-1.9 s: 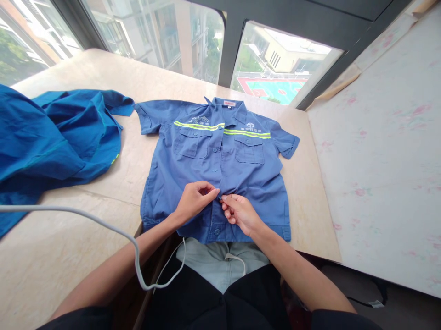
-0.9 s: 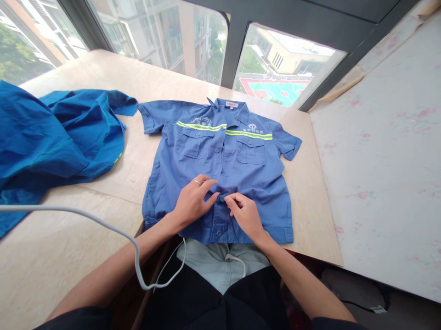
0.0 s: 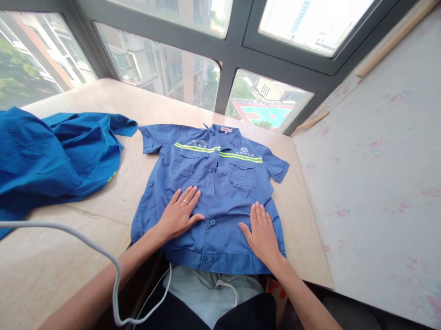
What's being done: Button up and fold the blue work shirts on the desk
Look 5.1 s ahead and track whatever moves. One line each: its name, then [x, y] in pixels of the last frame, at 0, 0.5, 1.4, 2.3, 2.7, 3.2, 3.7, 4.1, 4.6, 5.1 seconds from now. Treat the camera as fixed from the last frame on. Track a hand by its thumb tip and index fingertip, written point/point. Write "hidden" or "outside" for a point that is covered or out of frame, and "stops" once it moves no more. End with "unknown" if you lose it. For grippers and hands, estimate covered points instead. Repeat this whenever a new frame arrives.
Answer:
left hand: [204, 217]/[201, 193] [194, 176]/[193, 169] [210, 182]/[204, 167] [213, 179]/[210, 166] [213, 180]/[209, 167] [210, 181]/[209, 168] [210, 178]/[208, 170] [209, 180]/[212, 178] [208, 195]/[214, 189] [210, 196]/[213, 192]
right hand: [240, 225]/[252, 206] [241, 176]/[238, 167] [239, 139]/[235, 139] [241, 151]/[242, 144] [239, 154]/[234, 148] [220, 194]/[208, 193] [218, 194]/[214, 197] [221, 193]/[212, 187] [220, 190]/[214, 188] [216, 193]/[214, 194]

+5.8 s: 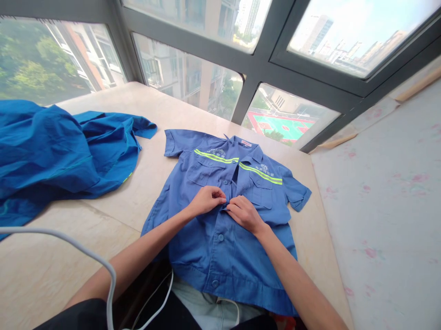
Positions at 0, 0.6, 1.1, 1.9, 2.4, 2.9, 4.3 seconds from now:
left hand: [225, 201]/[224, 202] [229, 202]/[227, 203] [229, 213]/[231, 206] [225, 206]/[226, 205] stops
right hand: [228, 210]/[227, 211] [228, 211]/[228, 211] [227, 209]/[229, 207] [233, 204]/[227, 203] [228, 209]/[227, 205] [230, 207]/[226, 205] [238, 201]/[236, 203]

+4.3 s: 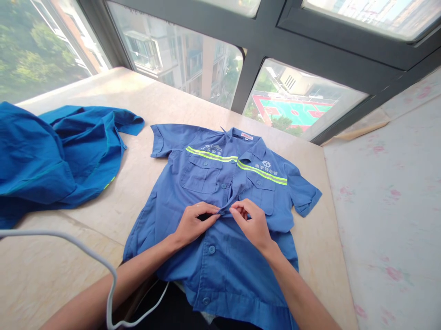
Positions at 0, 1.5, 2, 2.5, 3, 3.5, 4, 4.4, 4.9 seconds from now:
left hand: [218, 216]/[220, 214] [218, 217]/[221, 216] [223, 208]/[220, 212] [221, 207]/[216, 213] [220, 224]/[209, 232] [217, 223]/[206, 234] [196, 262]/[205, 239] [167, 274]/[190, 269] [159, 277]/[178, 274]
right hand: [233, 210]/[231, 212] [221, 216]/[224, 220] [223, 217]/[222, 222] [224, 218]/[222, 223] [241, 209]/[238, 204] [246, 214]/[249, 197] [249, 207]/[253, 196] [225, 190]/[228, 177] [225, 180]/[233, 166]

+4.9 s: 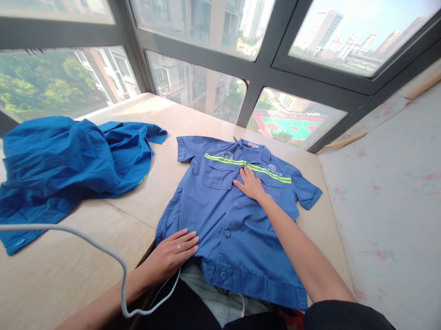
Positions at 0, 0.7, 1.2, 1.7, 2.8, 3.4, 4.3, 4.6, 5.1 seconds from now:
left hand: [185, 252]/[200, 251] [171, 234]/[160, 225] [176, 238]/[169, 234] [167, 233]/[162, 237] [173, 225]/[166, 228] [169, 228]/[158, 231] [156, 234]/[149, 222] [189, 208]/[188, 198] [239, 188]/[244, 185]
right hand: [234, 181]/[240, 169] [245, 184]/[241, 179] [231, 202]/[231, 190] [236, 203]/[232, 190] [249, 195]/[249, 185] [248, 195]/[247, 185] [248, 197]/[248, 189] [250, 196]/[248, 186] [256, 186]/[243, 179]

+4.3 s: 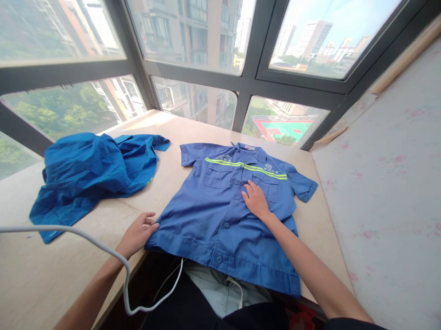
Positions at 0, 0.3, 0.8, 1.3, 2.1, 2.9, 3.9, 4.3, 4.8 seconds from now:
left hand: [161, 222]/[155, 216] [188, 199]/[188, 192] [235, 184]/[240, 182] [238, 183]/[238, 183] [234, 183]/[235, 183] [237, 177]/[237, 178] [237, 182]/[240, 178] stops
right hand: [243, 193]/[244, 186] [246, 191]/[243, 183] [250, 182]/[239, 177] [244, 180]/[242, 182] [241, 179]/[240, 183] [240, 180]/[238, 181] [241, 180]/[238, 179] stops

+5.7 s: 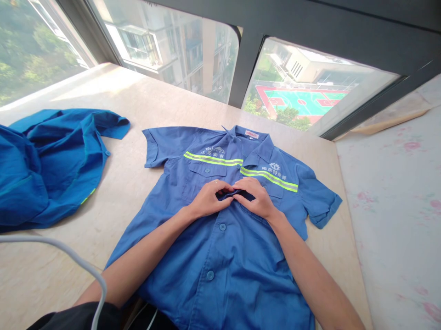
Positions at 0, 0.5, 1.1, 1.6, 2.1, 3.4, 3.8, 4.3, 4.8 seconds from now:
left hand: [231, 198]/[234, 192] [233, 196]/[234, 195] [234, 198]/[235, 197] [232, 188]/[229, 190] [233, 191]/[230, 192] [234, 190]/[230, 195] [229, 188]/[227, 194] [237, 186]/[234, 189] [232, 182]/[231, 186]
right hand: [236, 196]/[232, 189] [236, 196]/[232, 191] [238, 193]/[234, 191] [243, 191]/[244, 199] [235, 198]/[232, 203] [234, 196]/[235, 199] stops

